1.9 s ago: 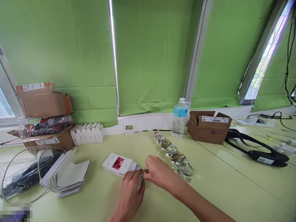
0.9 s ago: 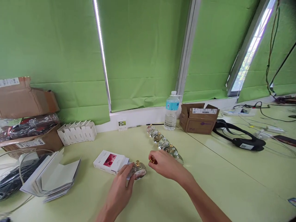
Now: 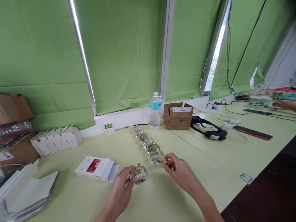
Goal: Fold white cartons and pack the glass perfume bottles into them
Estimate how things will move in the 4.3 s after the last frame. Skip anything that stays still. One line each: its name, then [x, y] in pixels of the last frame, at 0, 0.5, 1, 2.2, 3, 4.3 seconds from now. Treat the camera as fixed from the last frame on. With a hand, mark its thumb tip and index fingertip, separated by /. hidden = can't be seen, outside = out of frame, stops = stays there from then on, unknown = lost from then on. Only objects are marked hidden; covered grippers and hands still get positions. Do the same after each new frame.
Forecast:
round glass perfume bottle with pink label: [139, 175] [147, 174] [157, 172] [156, 169] stops
gold bottle cap: [166, 162] [165, 169] [166, 169] [166, 169] [166, 168] [162, 177]
small gold spray nozzle: [139, 165] [146, 164] [157, 163] [157, 184] hidden [154, 176]
left hand: [135, 176]/[137, 168] [144, 175]/[145, 167] [154, 174]/[156, 165] [149, 170]/[149, 164] [152, 180]/[151, 182] [151, 179]/[155, 180]
right hand: [164, 164]/[163, 163] [166, 173]/[163, 162] [174, 167]/[171, 165] [160, 185]/[159, 191] [171, 171]/[165, 163] [165, 181]/[164, 180]

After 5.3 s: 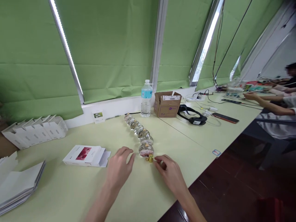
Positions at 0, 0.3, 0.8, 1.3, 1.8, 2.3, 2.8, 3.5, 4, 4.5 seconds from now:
white carton with red flower picture: [84, 155] [84, 155] [86, 154] [86, 156] [89, 150] [82, 153] [83, 158] stops
white cardboard insert: [102, 157] [102, 157] [102, 157] [101, 153] [104, 143] [110, 133] [108, 147] [91, 146] [92, 148] [31, 150]
left hand: [132, 153]/[134, 153] [92, 151]/[94, 149] [81, 166]/[86, 150] [86, 166]/[88, 153] [86, 157]/[87, 149] [85, 157]/[84, 148] [99, 165]/[97, 144] [78, 150]/[60, 148] [92, 153]/[81, 142] [28, 160]/[20, 149]
right hand: [156, 161]/[154, 161] [157, 160]/[158, 166] [126, 174]/[124, 175] [100, 159]/[98, 157] [108, 153]/[105, 144] [120, 135]/[123, 139] [115, 139]/[118, 147] [107, 151]/[107, 150] [107, 151]/[106, 142] [103, 156]/[101, 157]

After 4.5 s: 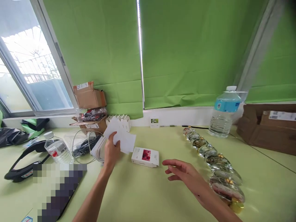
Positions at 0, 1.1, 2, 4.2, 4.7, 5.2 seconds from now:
white cardboard insert: [120, 136] [104, 142] [106, 148] hidden hidden hidden
dark smartphone: [62, 194] [62, 194] [74, 179] hidden hidden hidden
white carton with green picture: [154, 122] [154, 122] [154, 122] [154, 122] [156, 122] [162, 137]
left hand: [119, 142]/[116, 134] [103, 150]/[105, 142] [81, 181]/[82, 173] [145, 126]/[143, 124] [154, 125]/[156, 118] [158, 141]/[160, 138]
right hand: [168, 165]/[163, 164] [163, 173]/[159, 174] [164, 174]/[160, 176] unknown

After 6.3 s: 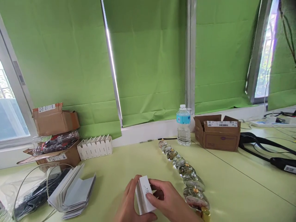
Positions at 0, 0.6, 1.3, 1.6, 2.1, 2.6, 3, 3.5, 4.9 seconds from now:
white carton with green picture: [145, 195] [147, 196] [141, 188] [142, 192] [145, 198] [143, 197] [141, 196] [142, 194] [146, 189]
left hand: [151, 215]/[140, 178] [153, 206]/[145, 180] [147, 200]/[135, 177] [143, 199]/[133, 176] [141, 191]/[135, 176] [142, 195]/[137, 179] [138, 196]/[141, 185] [139, 192]/[133, 184] [143, 203]/[150, 188]

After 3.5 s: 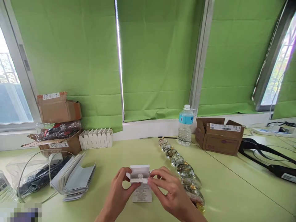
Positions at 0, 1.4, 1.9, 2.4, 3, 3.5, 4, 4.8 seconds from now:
white carton with green picture: [141, 185] [145, 181] [144, 182] [143, 181] [138, 176] [125, 171] [119, 162] [119, 162]
round glass perfume bottle with green label: hidden hidden hidden hidden [144, 171] [130, 163] [133, 170] [137, 180]
left hand: [138, 183]/[133, 175] [141, 193]/[149, 181] [142, 197]/[149, 183] [142, 194]/[147, 183] [131, 182]/[137, 171] [127, 174]/[126, 167] [119, 167]/[116, 160] [129, 177]/[129, 176]
right hand: [152, 183]/[149, 187] [151, 185]/[149, 185] [147, 185]/[141, 178] [146, 186]/[142, 181] [145, 174]/[144, 175] [131, 158]/[135, 153] unknown

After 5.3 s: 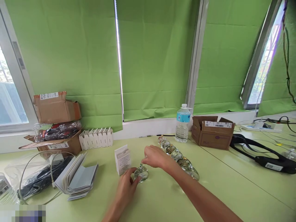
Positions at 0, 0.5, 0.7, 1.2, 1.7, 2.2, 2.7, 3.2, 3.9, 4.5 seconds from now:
small silver spray nozzle: [141, 166] [140, 164] [140, 164] [140, 164] hidden hidden hidden [143, 150] [142, 169] [140, 186]
right hand: [144, 163]/[146, 160] [153, 180]/[152, 178] [153, 185]/[152, 183] [140, 166]/[140, 164] [141, 163]/[140, 168] [140, 163]/[140, 169] [140, 163]/[140, 169] [143, 152]/[142, 159] [145, 189]/[140, 191] [137, 176]/[143, 164]

